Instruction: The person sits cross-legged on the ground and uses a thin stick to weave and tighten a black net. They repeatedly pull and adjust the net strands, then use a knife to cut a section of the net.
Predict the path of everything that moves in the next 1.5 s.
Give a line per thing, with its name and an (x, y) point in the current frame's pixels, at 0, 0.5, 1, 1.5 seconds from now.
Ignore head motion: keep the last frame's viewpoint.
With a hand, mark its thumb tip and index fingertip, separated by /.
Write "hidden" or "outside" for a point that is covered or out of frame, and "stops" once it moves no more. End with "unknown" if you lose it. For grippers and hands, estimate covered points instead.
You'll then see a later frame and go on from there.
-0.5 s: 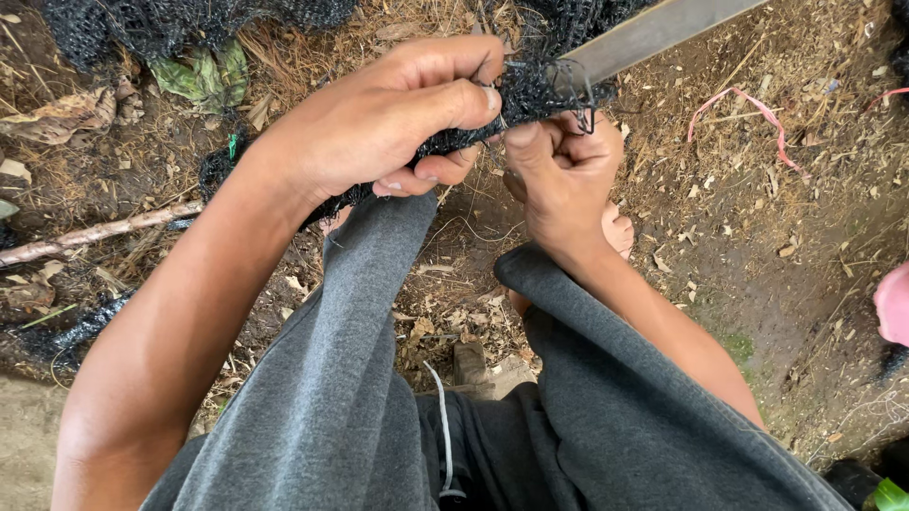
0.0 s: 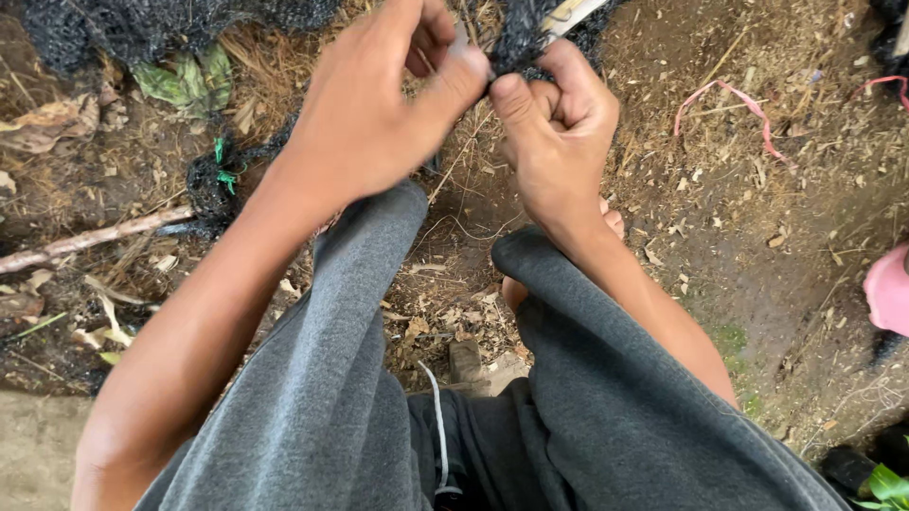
bamboo stick wrapped in black net: (514, 43) (471, 57) (481, 68) (491, 83)
left hand: (472, 70)/(456, 51) (450, 69)/(438, 64) (457, 78)/(464, 65) (463, 100)/(486, 77)
right hand: (502, 80)/(505, 60) (497, 84)/(489, 43) (499, 86)/(491, 78) (503, 102)/(493, 88)

